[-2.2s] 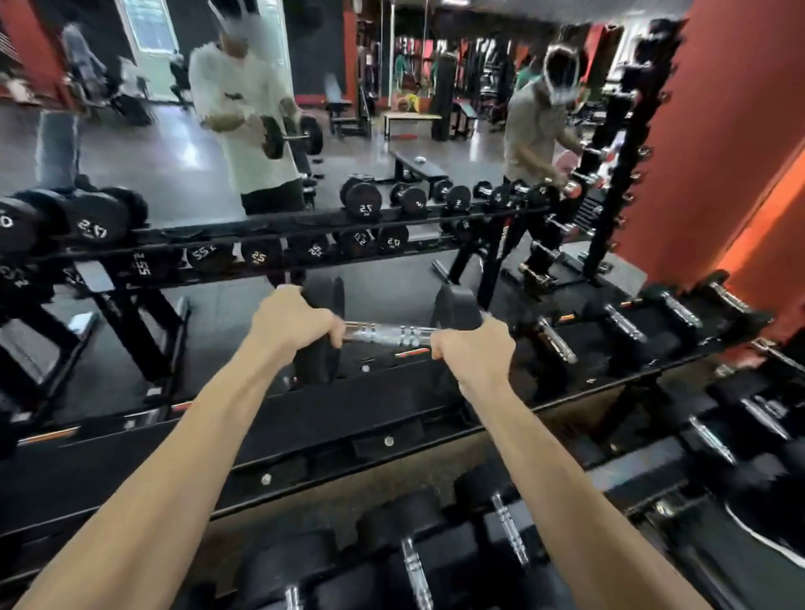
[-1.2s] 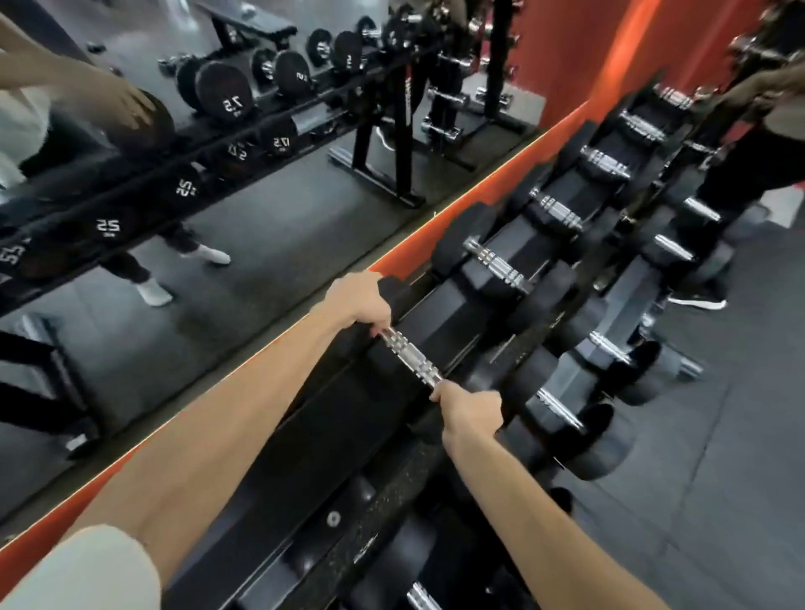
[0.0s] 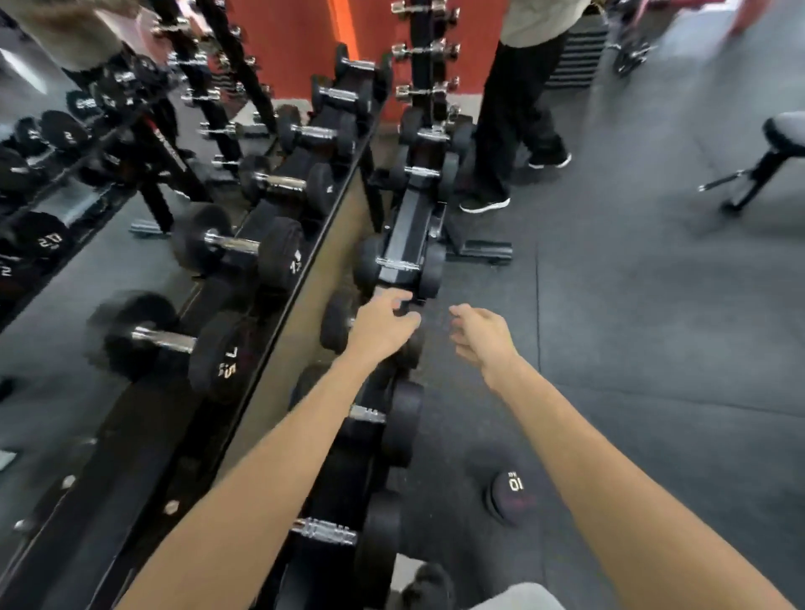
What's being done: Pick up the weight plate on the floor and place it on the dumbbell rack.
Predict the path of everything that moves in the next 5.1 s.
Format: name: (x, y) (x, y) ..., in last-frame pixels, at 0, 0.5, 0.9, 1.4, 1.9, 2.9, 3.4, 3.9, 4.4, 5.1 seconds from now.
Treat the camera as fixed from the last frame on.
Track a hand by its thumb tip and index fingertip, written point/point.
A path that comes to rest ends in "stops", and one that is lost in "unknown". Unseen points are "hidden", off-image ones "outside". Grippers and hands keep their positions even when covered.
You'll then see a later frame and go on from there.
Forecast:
black 10 kg dumbbell: (507, 497) (507, 497) (507, 497) (515, 496) (515, 495) (525, 359) (146, 400) outside outside outside
left hand: (414, 321)/(409, 301) (553, 413)/(550, 400) (515, 445)/(518, 440) (498, 458)/(494, 467) (505, 459)/(507, 479) (489, 313)/(507, 324) outside outside outside (61, 491)/(33, 534)
right hand: (450, 310)/(450, 315) (581, 411)/(574, 413) (554, 449)/(553, 455) (535, 464)/(540, 481) (524, 461)/(521, 480) (527, 313)/(522, 325) outside/(122, 327) outside outside (70, 484)/(90, 478)

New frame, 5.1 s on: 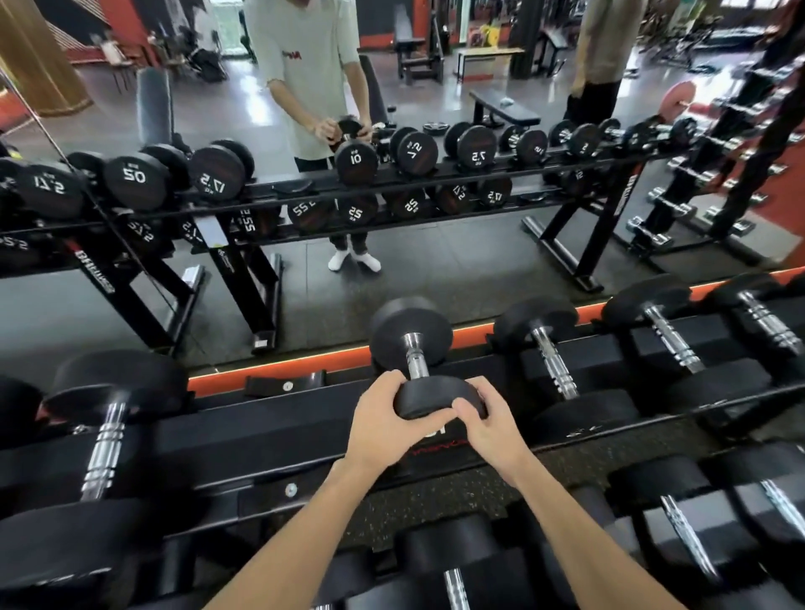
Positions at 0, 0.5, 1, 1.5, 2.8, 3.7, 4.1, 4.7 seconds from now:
black 10 kg dumbbell: (419, 363) (427, 392) (430, 394) (445, 406) hidden hidden hidden hidden
left hand: (453, 408)/(411, 403) (456, 458)/(414, 446) (463, 466)/(418, 450) (425, 476)/(410, 460) unknown
right hand: (451, 402)/(452, 404) (455, 441)/(453, 427) (453, 436)/(455, 430) (466, 458)/(452, 428) unknown

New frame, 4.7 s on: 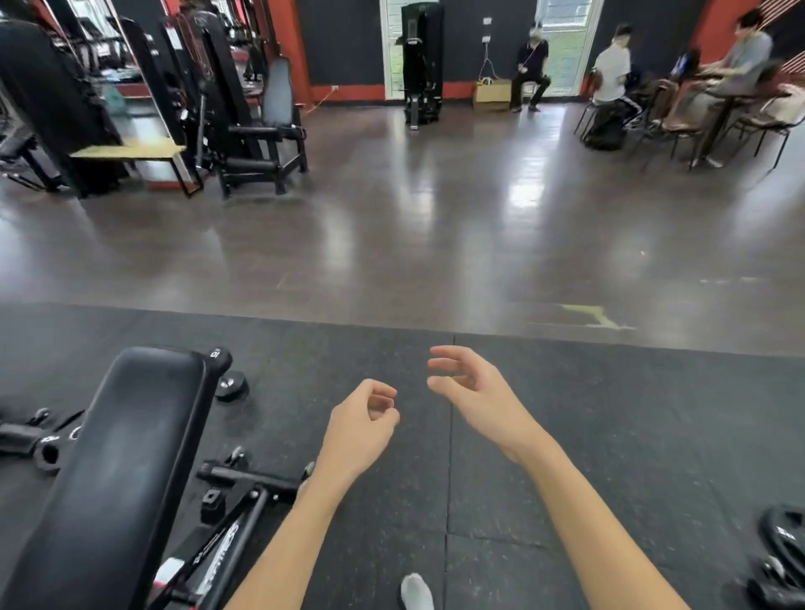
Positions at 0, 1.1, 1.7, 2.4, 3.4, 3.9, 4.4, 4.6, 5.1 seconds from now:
black 10 kg dumbbell: (226, 375) (226, 375) (226, 375) (225, 377) (193, 345) (47, 312) outside outside outside
left hand: (393, 409)/(397, 394) (230, 229)/(227, 229) (185, 299)/(183, 300) (200, 350)/(200, 371) (157, 321)/(166, 331) (1, 277)/(11, 297) outside outside outside
right hand: (432, 376)/(429, 349) (238, 209)/(231, 206) (188, 285)/(184, 288) (198, 351)/(219, 357) (157, 321)/(170, 329) (5, 272)/(7, 283) outside outside outside

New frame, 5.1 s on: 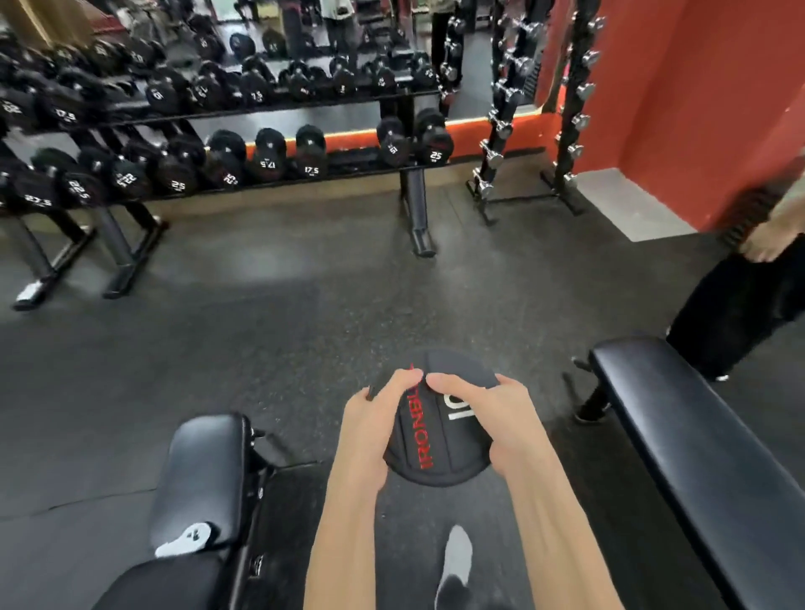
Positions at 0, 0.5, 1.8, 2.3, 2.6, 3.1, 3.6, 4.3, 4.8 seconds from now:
black 10 kg dumbbell: (435, 419) (344, 222) (171, 102) (125, 82) (106, 65) (103, 49) (118, 53) (111, 63) (123, 88)
left hand: (428, 371)/(408, 383) (333, 186)/(324, 219) (162, 86)/(163, 101) (115, 64)/(121, 82) (97, 52)/(99, 60) (95, 39)/(98, 44) (109, 40)/(116, 51) (106, 60)/(104, 63) (111, 103)/(111, 94)
right hand: (427, 385)/(442, 378) (328, 187)/(341, 201) (157, 81)/(166, 86) (115, 67)/(120, 70) (97, 53)/(100, 54) (95, 40)/(101, 40) (110, 44)/(121, 48) (107, 60)/(121, 60) (115, 100)/(121, 92)

